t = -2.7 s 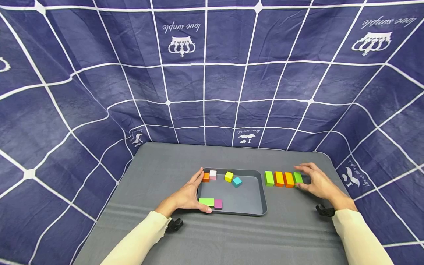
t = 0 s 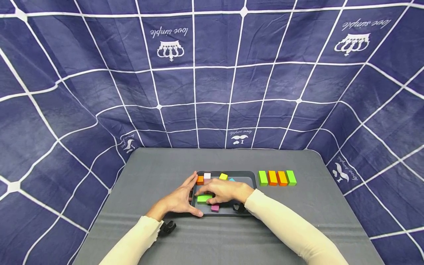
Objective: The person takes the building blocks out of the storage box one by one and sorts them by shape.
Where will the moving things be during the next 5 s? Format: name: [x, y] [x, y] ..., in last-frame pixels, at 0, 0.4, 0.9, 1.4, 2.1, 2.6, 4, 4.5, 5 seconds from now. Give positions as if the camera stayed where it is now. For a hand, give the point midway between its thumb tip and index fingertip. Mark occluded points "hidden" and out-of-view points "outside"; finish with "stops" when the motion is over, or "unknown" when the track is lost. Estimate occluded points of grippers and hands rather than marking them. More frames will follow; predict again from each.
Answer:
green rectangular block: [205, 199] [209, 194] [210, 193] [215, 191] [220, 188] [226, 184] [253, 174] [263, 172] [274, 170]
right hand: [198, 202] [205, 198] [206, 197] [209, 194] [214, 190] [221, 187] [249, 175] [260, 174] [273, 172]

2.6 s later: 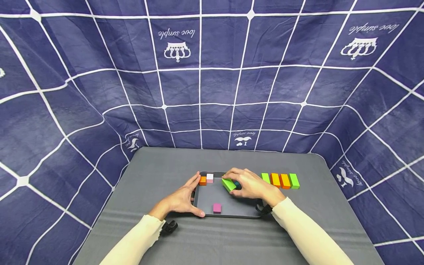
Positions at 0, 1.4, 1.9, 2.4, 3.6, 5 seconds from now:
green rectangular block: [229, 185] [256, 176] [266, 174] [278, 172] [303, 178] [304, 180]
right hand: [224, 188] [252, 177] [263, 176] [276, 175] [302, 180] [298, 180]

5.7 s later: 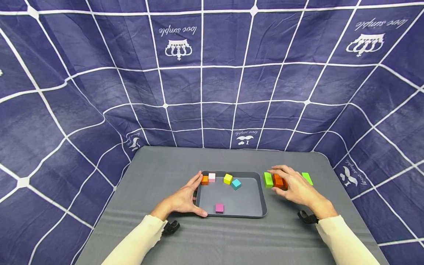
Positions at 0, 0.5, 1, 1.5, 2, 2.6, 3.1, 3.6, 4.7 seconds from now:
teal cube: [236, 184] [236, 184] [236, 184] [237, 185] [236, 186] [237, 185] [243, 180] [248, 179] [262, 180]
right hand: [270, 182] [242, 185] [231, 187] [232, 189] [232, 188] [234, 187] [239, 183] [245, 182] [260, 184]

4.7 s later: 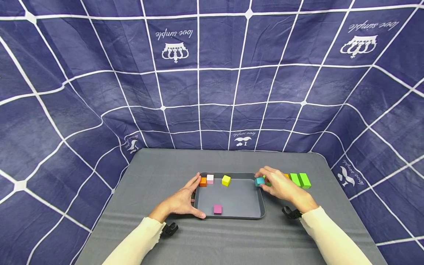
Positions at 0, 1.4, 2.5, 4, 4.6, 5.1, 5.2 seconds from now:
teal cube: [260, 181] [270, 194] hidden [270, 193] stops
right hand: [258, 185] [268, 198] [254, 186] [219, 185] [221, 188] stops

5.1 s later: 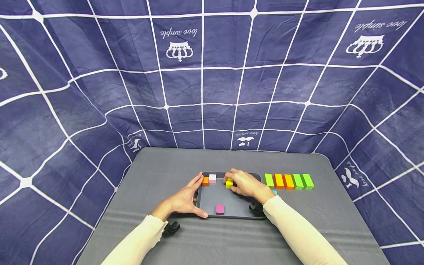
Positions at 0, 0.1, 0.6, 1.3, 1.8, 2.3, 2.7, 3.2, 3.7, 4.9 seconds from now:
yellow cube: [229, 183] [229, 184] [230, 184] [233, 182] [240, 181] [249, 180] [259, 180] [269, 181] [280, 184] [283, 195]
right hand: [225, 187] [224, 187] [225, 187] [228, 185] [236, 183] [247, 182] [257, 181] [268, 183] [279, 186] [282, 198]

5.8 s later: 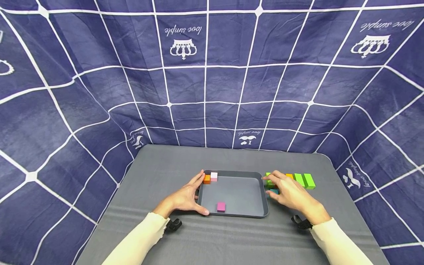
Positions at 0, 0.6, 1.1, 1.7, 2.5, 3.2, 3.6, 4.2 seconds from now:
magenta cube: [221, 207] [221, 207] [221, 207] [221, 207] [222, 206] [224, 200] [226, 197] [234, 190]
right hand: [264, 188] [236, 193] [222, 202] [217, 210] [218, 210] [221, 205] [223, 201] [232, 194]

